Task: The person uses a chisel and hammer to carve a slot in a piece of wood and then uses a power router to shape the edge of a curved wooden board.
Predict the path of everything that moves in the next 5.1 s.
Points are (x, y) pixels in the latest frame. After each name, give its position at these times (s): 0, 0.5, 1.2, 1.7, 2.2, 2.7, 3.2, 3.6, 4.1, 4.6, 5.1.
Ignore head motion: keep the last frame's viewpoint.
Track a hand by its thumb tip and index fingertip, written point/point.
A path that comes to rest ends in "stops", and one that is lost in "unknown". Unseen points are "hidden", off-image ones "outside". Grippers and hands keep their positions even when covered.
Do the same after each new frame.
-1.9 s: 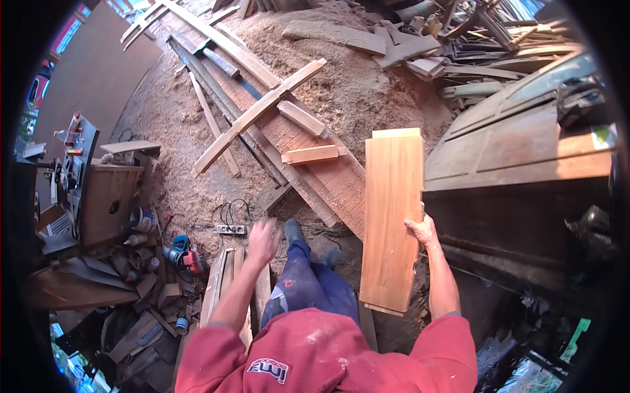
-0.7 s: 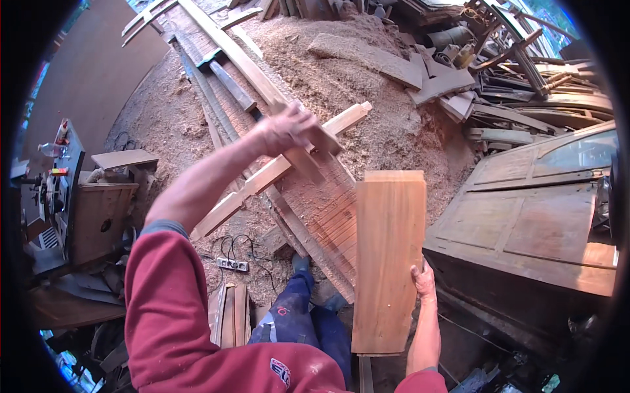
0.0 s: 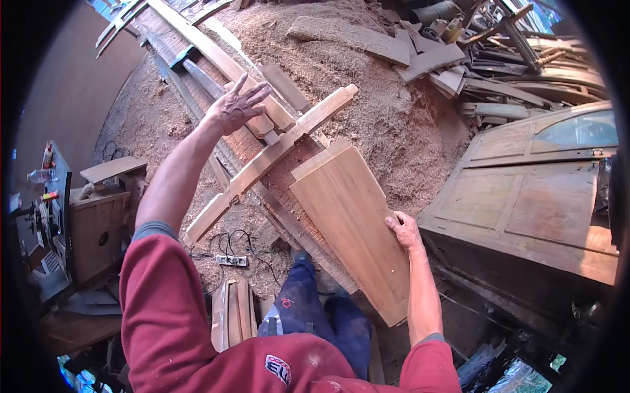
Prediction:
wide wooden board with tenon ends: (356, 228) (348, 225) (387, 211) (388, 254) stops
corded handheld power router: hidden hidden (365, 253) (365, 253) (365, 253) (365, 253) (365, 251) (384, 254) (431, 303) (458, 340) (472, 357)
left hand: (248, 113)/(263, 110) (241, 259)/(228, 240) (267, 293)/(263, 291) (306, 306)/(299, 300) (368, 212)/(351, 188) (367, 214)/(353, 190) (371, 212)/(354, 192) (365, 212)/(355, 190) (371, 218)/(361, 199) (462, 332)/(457, 317) (485, 354)/(490, 343)
right hand: (385, 219)/(387, 215) (386, 218)/(389, 221) (347, 247)/(344, 228) (353, 268)/(352, 245) (406, 283)/(403, 279) (346, 259)/(342, 259) (355, 247)/(351, 244) (373, 259)/(366, 255) (428, 316)/(418, 306) (438, 350)/(445, 329) (435, 357)/(451, 338)

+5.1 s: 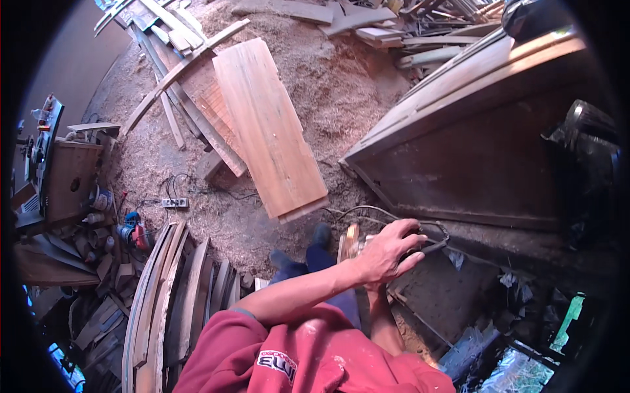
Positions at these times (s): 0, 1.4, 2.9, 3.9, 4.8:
corded handheld power router: (389, 253) (377, 202) (341, 200) (333, 185) (347, 179)
left hand: (419, 257)/(422, 238) (390, 183)/(386, 177) (251, 110)/(224, 100) unknown
right hand: (349, 278)/(369, 248) (363, 251)/(358, 225) (341, 215)/(344, 192) (330, 208)/(333, 186) (327, 205)/(329, 185)

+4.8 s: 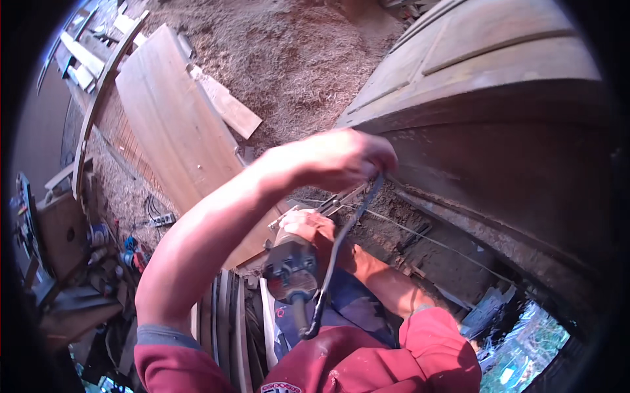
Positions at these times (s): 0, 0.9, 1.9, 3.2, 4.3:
corded handheld power router: (292, 263) (291, 244) (265, 164) (215, 51) (189, 11)
left hand: (363, 179)/(378, 173) (176, 111)/(147, 102) (181, 107)/(152, 99) (186, 114)/(155, 103) (192, 121)/(159, 106)
right hand: (292, 252)/(286, 229) (283, 233)/(280, 212) (245, 183)/(239, 138) (199, 100)/(200, 70) (176, 45)/(190, 11)

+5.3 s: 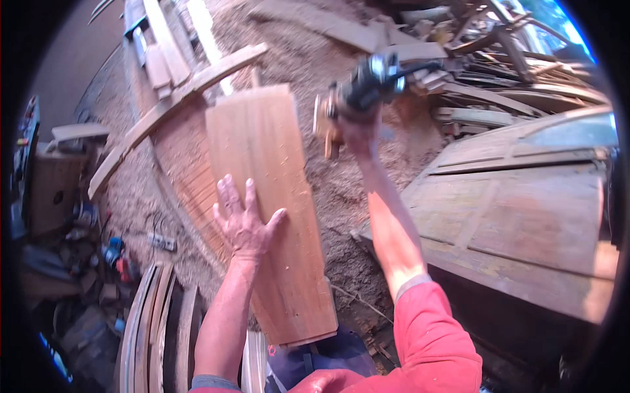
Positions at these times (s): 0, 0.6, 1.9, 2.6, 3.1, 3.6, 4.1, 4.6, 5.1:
wide wooden board with tenon ends: (271, 211) (271, 211) (372, 214) (255, 219) (259, 233) (273, 260) stops
corded handheld power router: (359, 93) (374, 232) (416, 325) (425, 327) (415, 322) (390, 339) (362, 356) (362, 352) (361, 344)
left hand: (278, 213)/(244, 182) (250, 309)/(269, 300) (356, 247)/(348, 212) (66, 88)/(122, 107) (191, 156)/(203, 180) (235, 195)/(203, 173) (228, 188)/(196, 169) (227, 189)/(193, 169) unknown
right hand: (323, 113)/(344, 87) (357, 259)/(374, 227) (386, 348)/(394, 336) (394, 350)/(405, 335) (394, 342)/(405, 319) (387, 335)/(384, 317) (352, 349)/(364, 339) (350, 345)/(360, 335) (349, 334)/(357, 323)

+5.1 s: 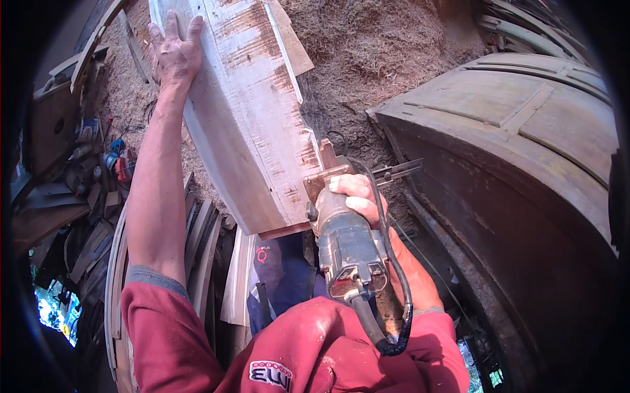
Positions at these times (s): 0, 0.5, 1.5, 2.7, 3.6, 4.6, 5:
corded handheld power router: (346, 241) (337, 192) (339, 108) outside outside hidden outside
right hand: (332, 221)/(345, 202) (318, 173)/(333, 145) (310, 105)/(307, 80) (262, 15)/outside outside outside outside

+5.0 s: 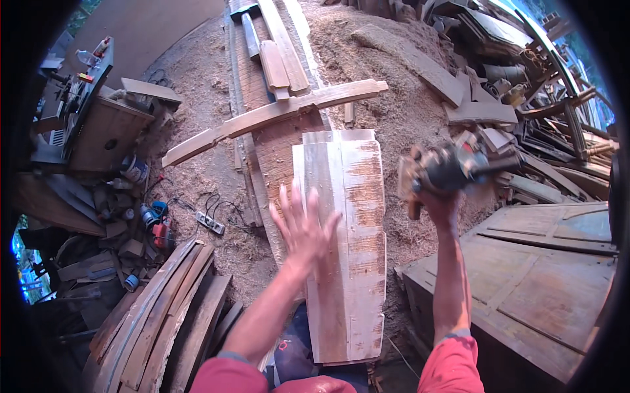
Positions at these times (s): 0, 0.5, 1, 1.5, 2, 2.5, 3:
short reddish wooden block: (274, 66) (264, 63) (359, 246) (377, 268) (382, 269) (380, 268) (385, 267)
corded handheld power router: (441, 172) (477, 291) (459, 323) (423, 341) (410, 339) (408, 328) (419, 299)
left hand: (336, 209)/(312, 182) (278, 77)/(270, 82) (363, 267)/(344, 250) (374, 247)/(366, 228) (373, 251)/(377, 238) (372, 251)/(377, 238) (377, 262)/(377, 241)
right hand: (417, 188)/(432, 165) (438, 294)/(467, 273) (430, 327)/(448, 305) (403, 343)/(422, 323) (393, 329)/(412, 316) (394, 319)/(406, 304) (393, 292)/(397, 267)

